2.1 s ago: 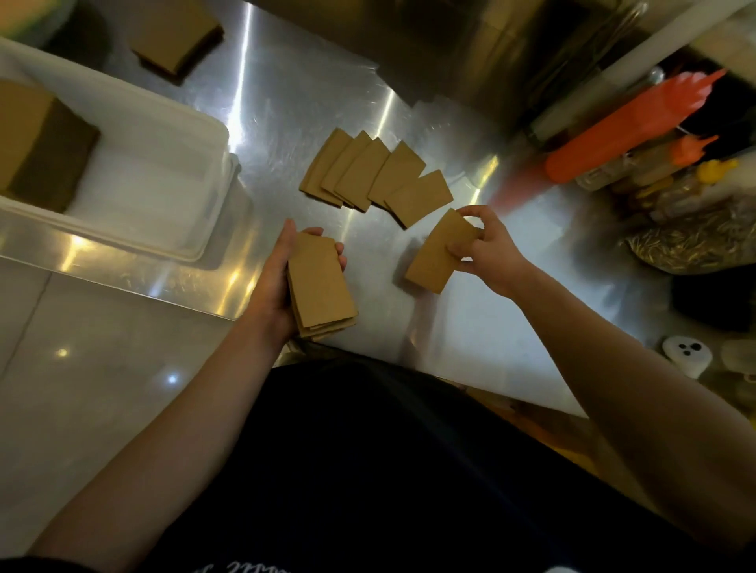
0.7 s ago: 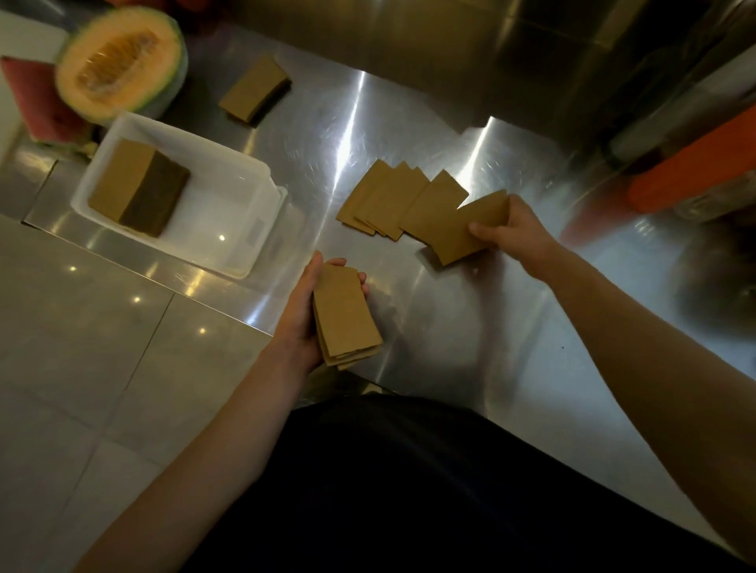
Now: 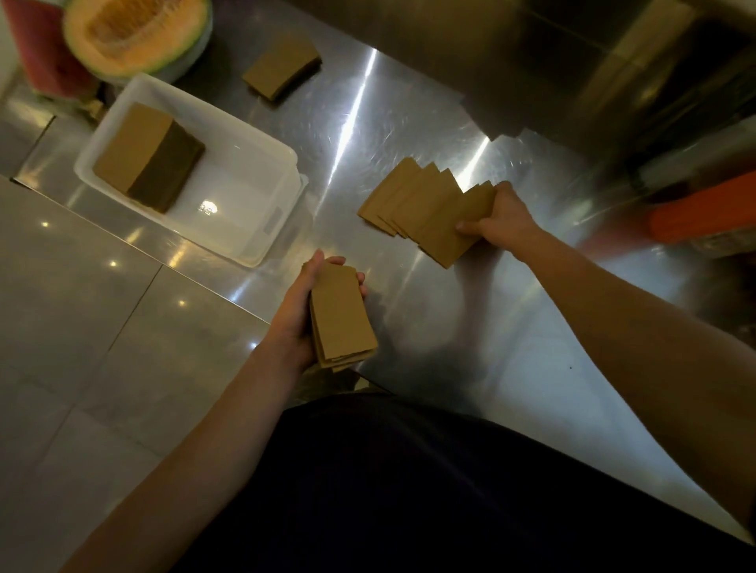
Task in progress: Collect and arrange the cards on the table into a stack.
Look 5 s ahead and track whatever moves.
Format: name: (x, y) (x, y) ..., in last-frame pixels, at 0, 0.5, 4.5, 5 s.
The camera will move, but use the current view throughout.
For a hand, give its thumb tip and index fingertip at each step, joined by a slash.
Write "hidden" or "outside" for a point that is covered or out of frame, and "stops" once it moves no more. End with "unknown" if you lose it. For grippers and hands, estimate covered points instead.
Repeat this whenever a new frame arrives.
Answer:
thick stack of brown cards: (343, 315) (323, 302) (265, 222) (245, 198)
brown cardboard card: (456, 226) (433, 213) (381, 190) (325, 150)
bunch of overlapping brown cards: (409, 198) (409, 198) (379, 196) (301, 154)
left hand: (327, 254)/(349, 266) (306, 242)/(328, 254) (234, 157)/(307, 176) (209, 128)/(292, 147)
right hand: (456, 224)/(487, 195) (433, 212)/(467, 181) (373, 182)/(416, 163) (326, 128)/(354, 103)

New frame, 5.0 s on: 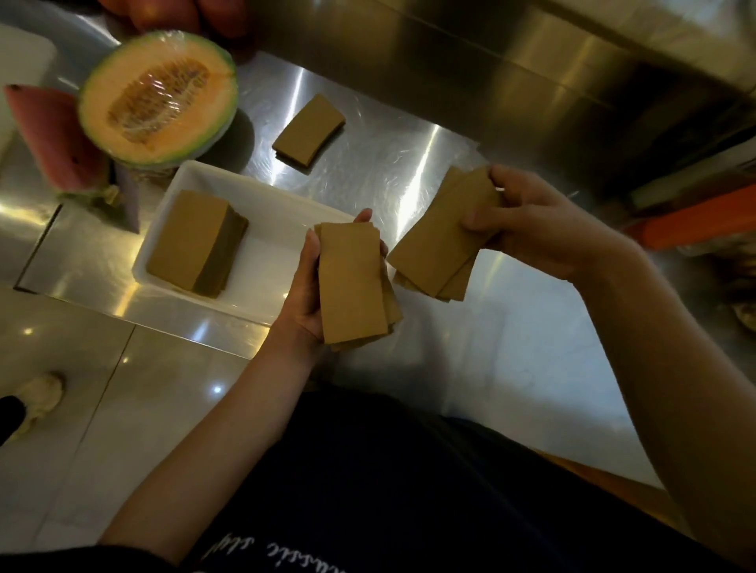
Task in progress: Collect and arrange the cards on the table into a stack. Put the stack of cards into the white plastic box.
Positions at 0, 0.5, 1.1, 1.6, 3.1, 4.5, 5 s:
thick stack of brown cards: (354, 284) (355, 284) (385, 278) (426, 297) (315, 105) (370, 138) (484, 249)
brown cardboard card: (442, 233) (360, 273) hidden hidden hidden hidden hidden
bunch of overlapping brown cards: (446, 248) (375, 291) hidden hidden hidden hidden hidden
left hand: (335, 228)/(378, 223) (328, 239)/(378, 246) (398, 256)/(393, 240) (426, 265)/(395, 252) (314, 85)/(313, 103) (365, 112)/(366, 120) (494, 238)/(487, 223)
right hand: (462, 220)/(455, 185) (367, 254)/(376, 204) (409, 254)/(406, 240) (450, 280)/(446, 253) (330, 92)/(316, 94) (384, 121)/(387, 128) (501, 243)/(495, 234)

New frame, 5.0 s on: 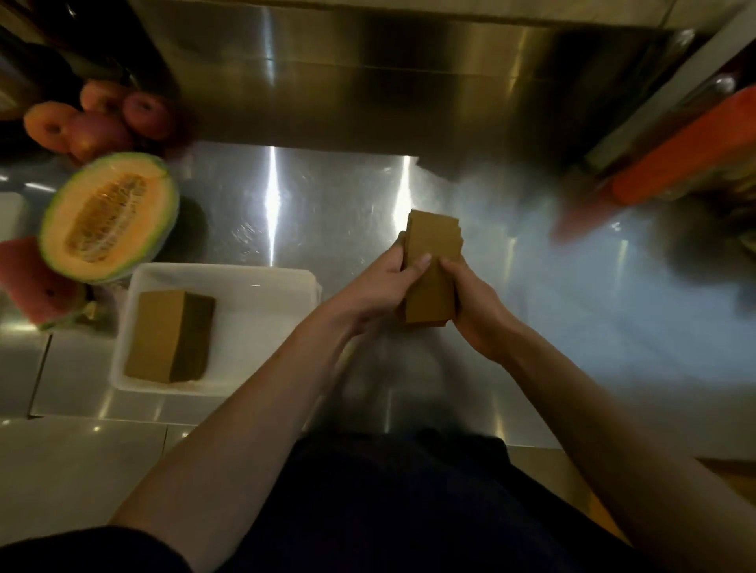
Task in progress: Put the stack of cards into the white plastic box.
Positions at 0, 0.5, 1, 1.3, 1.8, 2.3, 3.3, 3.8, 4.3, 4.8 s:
thick stack of brown cards: (431, 267) (487, 302) (488, 315) (486, 321) (491, 317) (489, 316) (491, 315) (490, 320) (493, 307) (446, 306)
left hand: (432, 257)/(429, 240) (490, 322)/(460, 269) (482, 349)/(455, 288) (479, 358)/(452, 295) (492, 351)/(455, 290) (495, 345)/(455, 286) (495, 347)/(459, 287) (496, 336)/(461, 290) (491, 338)/(468, 282) (441, 319)/(406, 282)
right hand: (443, 258)/(442, 247) (491, 326)/(505, 271) (490, 350)/(499, 296) (488, 353)/(491, 302) (484, 354)/(487, 293) (486, 351)/(488, 292) (486, 345)/(487, 296) (489, 345)/(492, 295) (497, 335)/(493, 289) (450, 310)/(440, 282)

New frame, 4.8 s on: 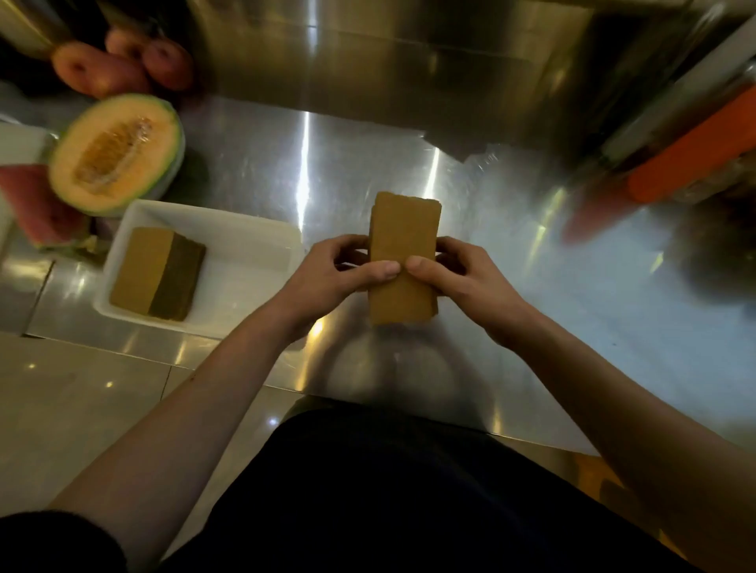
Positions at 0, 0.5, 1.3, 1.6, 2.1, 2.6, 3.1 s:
thick stack of brown cards: (404, 258) (254, 247) (256, 271) (264, 274) (265, 275) (265, 276) (275, 273)
left hand: (389, 264)/(373, 236) (231, 244)/(256, 236) (246, 266)/(245, 261) (255, 267)/(255, 261) (257, 268)/(266, 260) (259, 270)/(261, 250) (273, 266)/(264, 245)
right hand: (401, 257)/(404, 236) (246, 240)/(279, 240) (269, 241)/(297, 242) (270, 236)/(273, 242) (269, 236)/(269, 243) (269, 237)/(267, 244) (276, 242)/(285, 238)

